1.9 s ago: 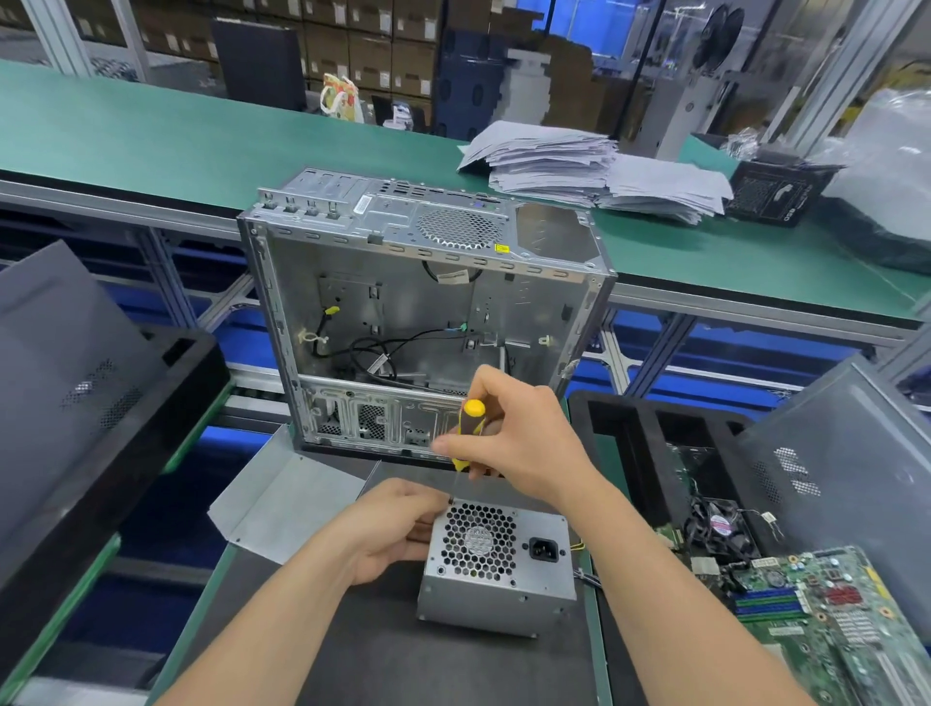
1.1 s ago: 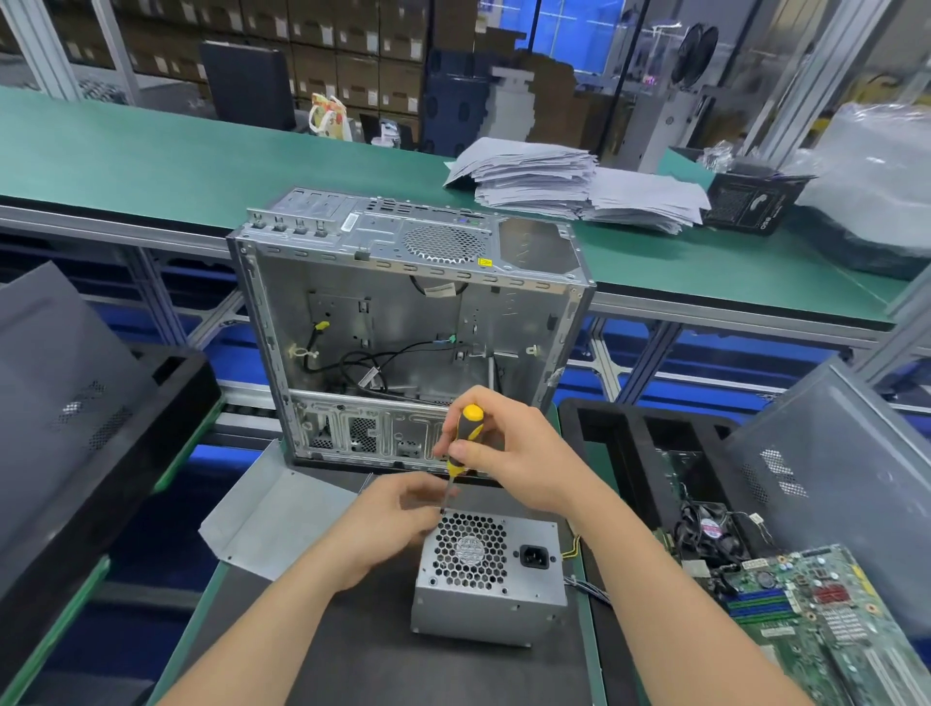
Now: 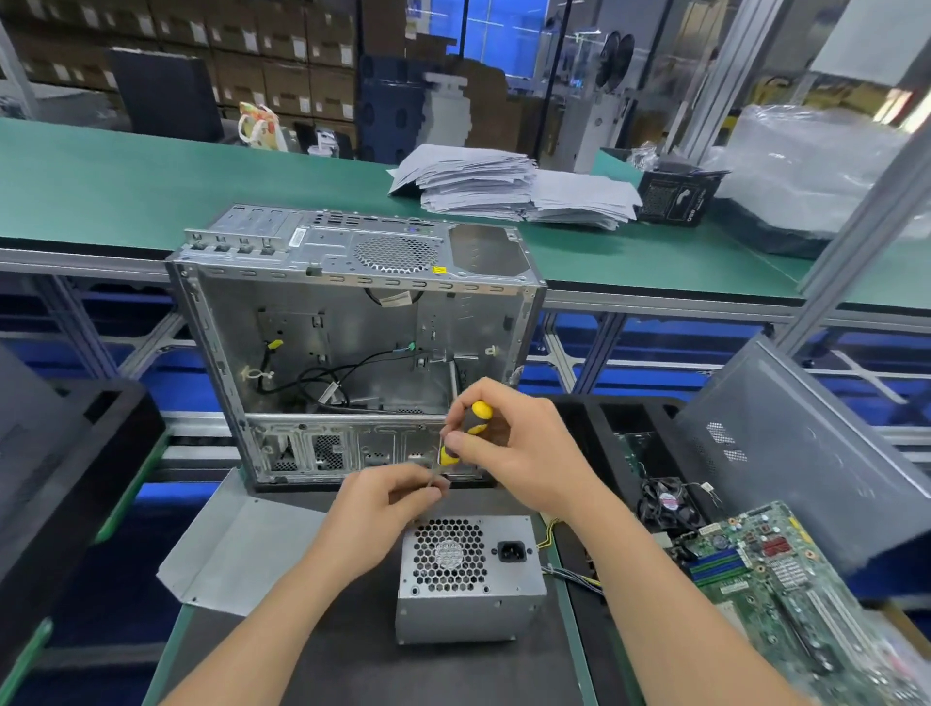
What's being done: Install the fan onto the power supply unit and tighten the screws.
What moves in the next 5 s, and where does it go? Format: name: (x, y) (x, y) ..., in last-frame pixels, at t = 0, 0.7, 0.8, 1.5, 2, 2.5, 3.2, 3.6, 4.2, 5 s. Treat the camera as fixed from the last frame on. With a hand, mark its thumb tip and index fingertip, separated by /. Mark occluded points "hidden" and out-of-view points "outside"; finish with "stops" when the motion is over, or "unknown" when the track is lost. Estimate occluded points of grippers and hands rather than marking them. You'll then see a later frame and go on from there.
yellow and black screwdriver: (463, 440) (555, 596) (554, 609) (540, 650) (568, 648) (527, 690) (533, 675) stops
left hand: (435, 493)/(447, 488) (511, 482)/(526, 482) (516, 486)/(532, 486) (596, 531)/(616, 525) (589, 543)/(617, 537) (590, 530)/(613, 529) (636, 645)/(642, 646) (638, 659)/(638, 650) (646, 637)/(648, 633) (642, 543)/(627, 530)
right hand: (449, 434)/(452, 424) (552, 605)/(561, 588) (550, 610)/(555, 595) (555, 643)/(558, 614) (565, 633)/(572, 615) (543, 683)/(551, 661) (671, 619)/(666, 623) (693, 647)/(711, 638) (688, 643)/(707, 636) (643, 552)/(628, 541)

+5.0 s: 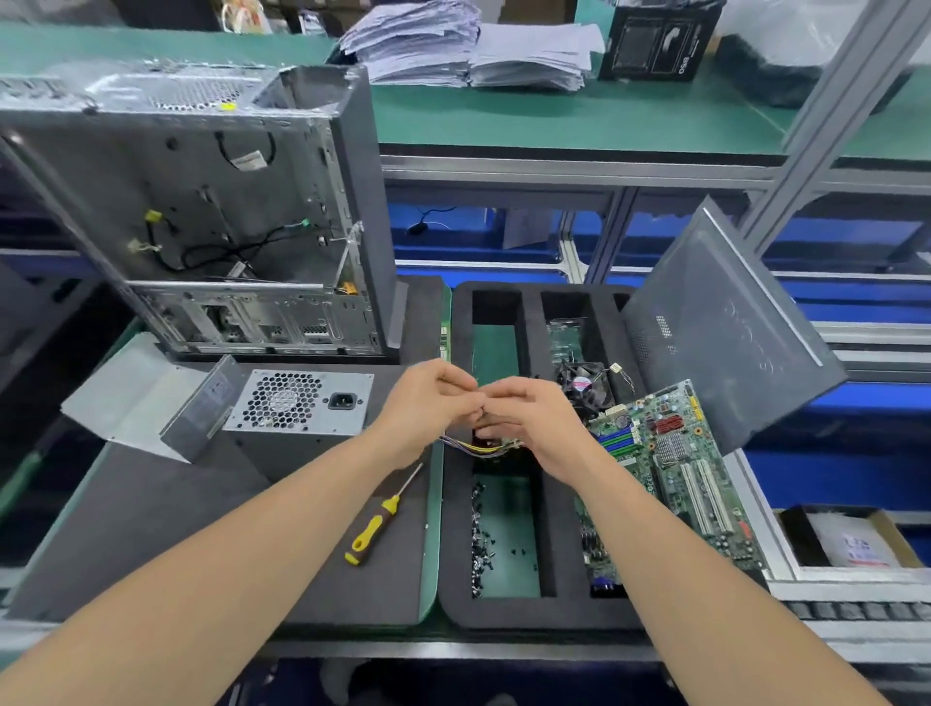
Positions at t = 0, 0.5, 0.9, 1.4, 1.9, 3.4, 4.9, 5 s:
yellow and black screwdriver: (381, 515) (381, 515) (381, 515) (381, 515) (381, 515) (364, 542) (222, 349) (218, 348)
small screw: (479, 395) (395, 349) (325, 350) (228, 415) hidden hidden hidden hidden
left hand: (483, 402)/(473, 391) (382, 353)/(369, 340) (260, 345)/(272, 341) (237, 413)/(243, 415) (233, 425)/(249, 415) (246, 427)/(249, 414) stops
right hand: (483, 410)/(474, 401) (403, 352)/(401, 347) (334, 354)/(330, 352) (235, 416)/(233, 416) (238, 408)/(240, 410) (363, 548)/(341, 537) (189, 336)/(176, 312) (186, 337)/(170, 313)

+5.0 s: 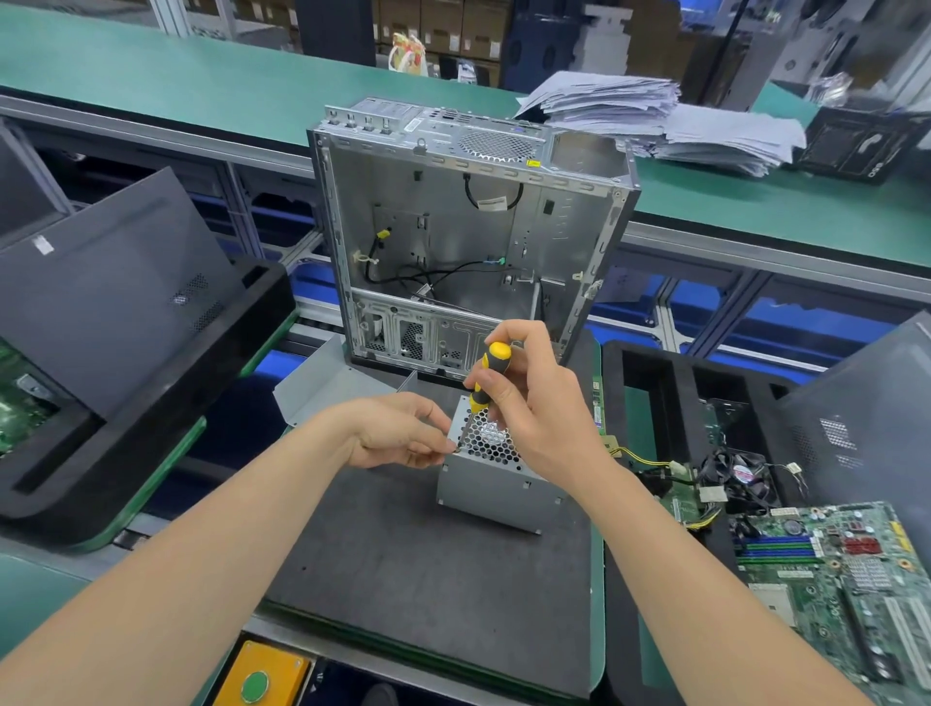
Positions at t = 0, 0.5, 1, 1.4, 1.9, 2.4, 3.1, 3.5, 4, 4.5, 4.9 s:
yellow and black screwdriver: (487, 381) (488, 381) (463, 375) (472, 365) (478, 374) (487, 366) (488, 372) (465, 373) (478, 368) (474, 392) (468, 385)
left hand: (454, 451)/(454, 437) (451, 452)/(451, 439) (447, 454)/(453, 433) (445, 456)/(441, 437) (444, 452)/(439, 437) (445, 452)/(448, 442) (452, 454)/(446, 438) (448, 454)/(440, 437) (462, 453)/(469, 416) (473, 454)/(476, 435) (476, 455)/(474, 443)
right hand: (479, 369)/(491, 349) (483, 370)/(491, 351) (423, 378)/(451, 372) (444, 357)/(452, 359) (429, 373)/(456, 394) (454, 360)/(477, 381) (457, 372)/(477, 386) (428, 387)/(474, 391) (422, 380)/(494, 384) (473, 392)/(449, 382) (451, 398)/(446, 380)

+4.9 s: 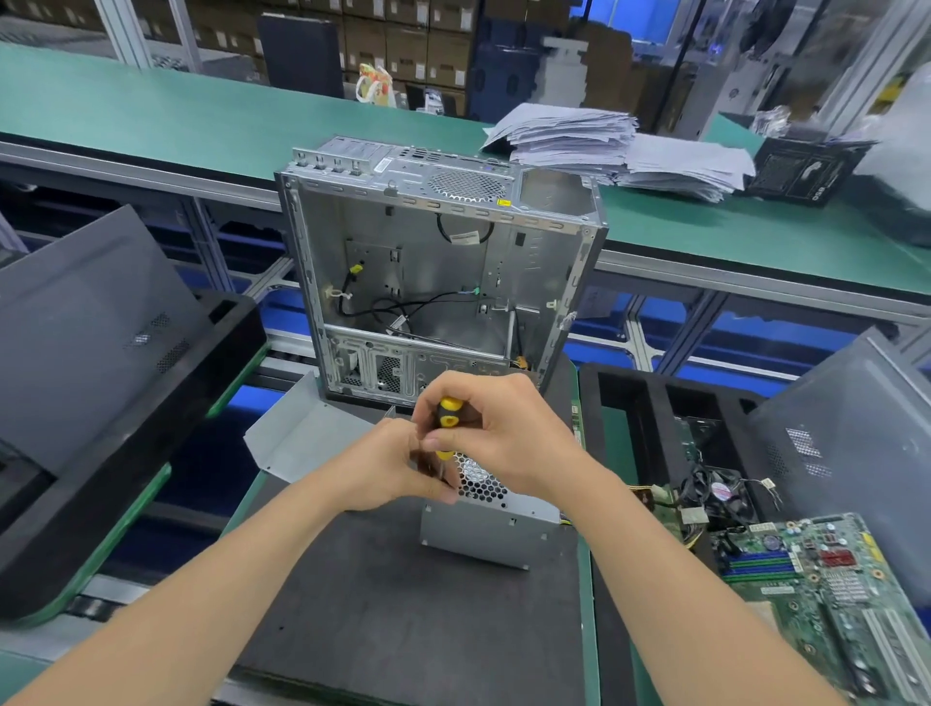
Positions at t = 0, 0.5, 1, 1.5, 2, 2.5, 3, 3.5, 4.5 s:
yellow and black screwdriver: (448, 429) (584, 407) (676, 517) (683, 560) (693, 562) (695, 563) (692, 562) (692, 563) (699, 552)
left hand: (459, 497)/(457, 485) (528, 444)/(533, 429) (638, 487)/(665, 487) (636, 630)/(632, 632) (618, 632)/(624, 616) (615, 623)/(623, 615) (633, 617)/(624, 619) (625, 673)/(629, 678) (665, 629)/(672, 631)
right hand: (431, 442)/(425, 425) (567, 408)/(571, 398) (674, 533)/(671, 522) (678, 581)/(680, 562) (687, 581)/(685, 562) (690, 576)/(684, 560) (688, 575)/(681, 559) (685, 574)/(680, 558) (693, 561)/(688, 541)

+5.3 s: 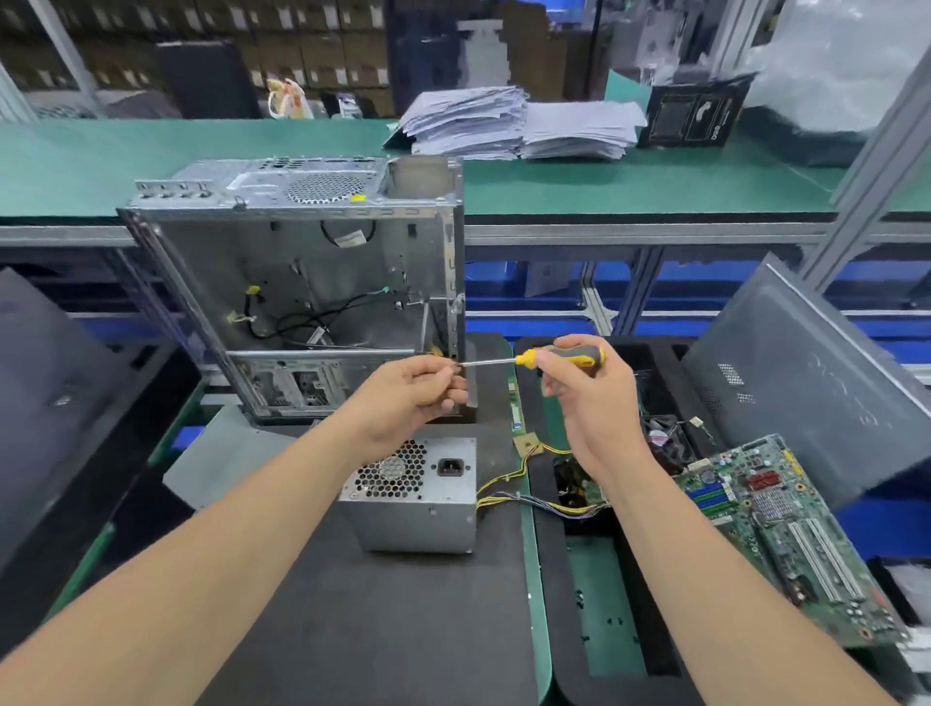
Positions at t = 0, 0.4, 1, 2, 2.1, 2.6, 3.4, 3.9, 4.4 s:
yellow and black screwdriver: (541, 358) (509, 356) (501, 354) (468, 372) (460, 379) (427, 401) (417, 410) (424, 408) (416, 416)
small screw: (458, 365) (438, 379) (439, 389) (422, 445) (418, 458) hidden hidden hidden hidden
left hand: (449, 377)/(459, 374) (429, 381)/(439, 382) (431, 397)/(435, 394) (415, 428)/(434, 426) (420, 445)/(436, 428) (424, 449)/(434, 433) (396, 490)/(419, 477) (428, 494)/(417, 487) (420, 497)/(421, 491)
right hand: (539, 360)/(556, 349) (503, 353)/(523, 342) (487, 364)/(509, 340) (453, 368)/(469, 346) (445, 378)/(459, 353) (407, 419)/(413, 387) (399, 429)/(400, 393) (392, 429)/(426, 406) (382, 421)/(417, 399)

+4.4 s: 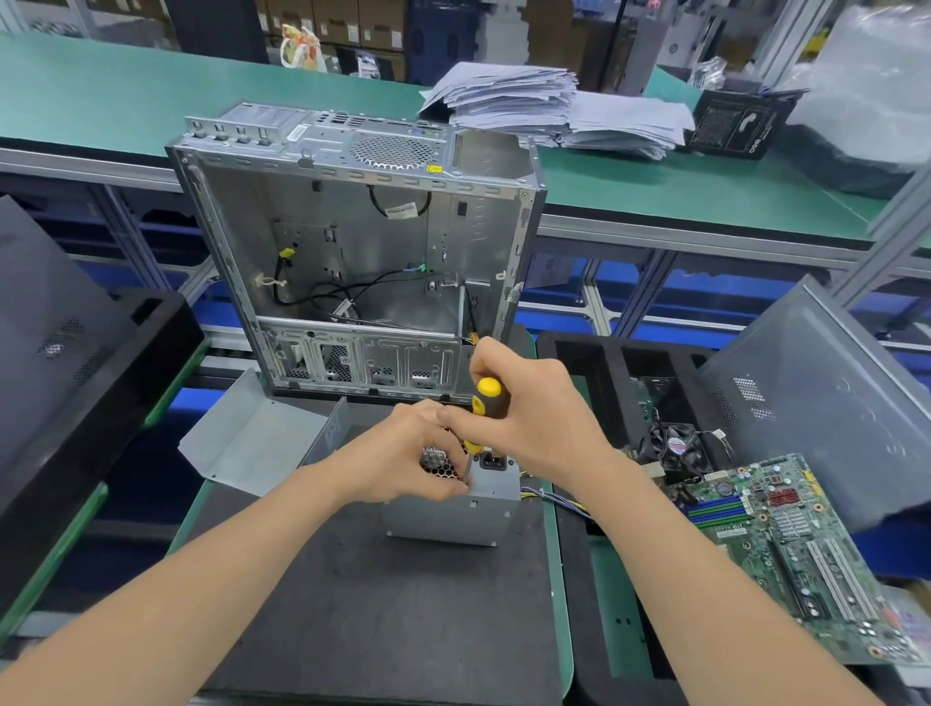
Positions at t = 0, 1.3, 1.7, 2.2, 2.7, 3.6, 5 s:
yellow and black screwdriver: (483, 409) (469, 414) (474, 416) (491, 393) (528, 448) (516, 499) (547, 491)
grey power supply unit: (454, 499) (454, 499) (454, 499) (454, 499) (450, 497) (451, 504) (438, 519)
left hand: (465, 490)/(467, 484) (471, 489)/(466, 477) (471, 491)/(467, 482) (463, 484)/(473, 420) (458, 493)/(458, 469) (456, 533)/(445, 523) (467, 482)/(469, 451)
right hand: (445, 410)/(487, 391) (459, 416)/(451, 405) (469, 421)/(460, 402) (481, 389)/(477, 355) (487, 469)/(498, 468) (481, 533)/(505, 527) (495, 450)/(493, 459)

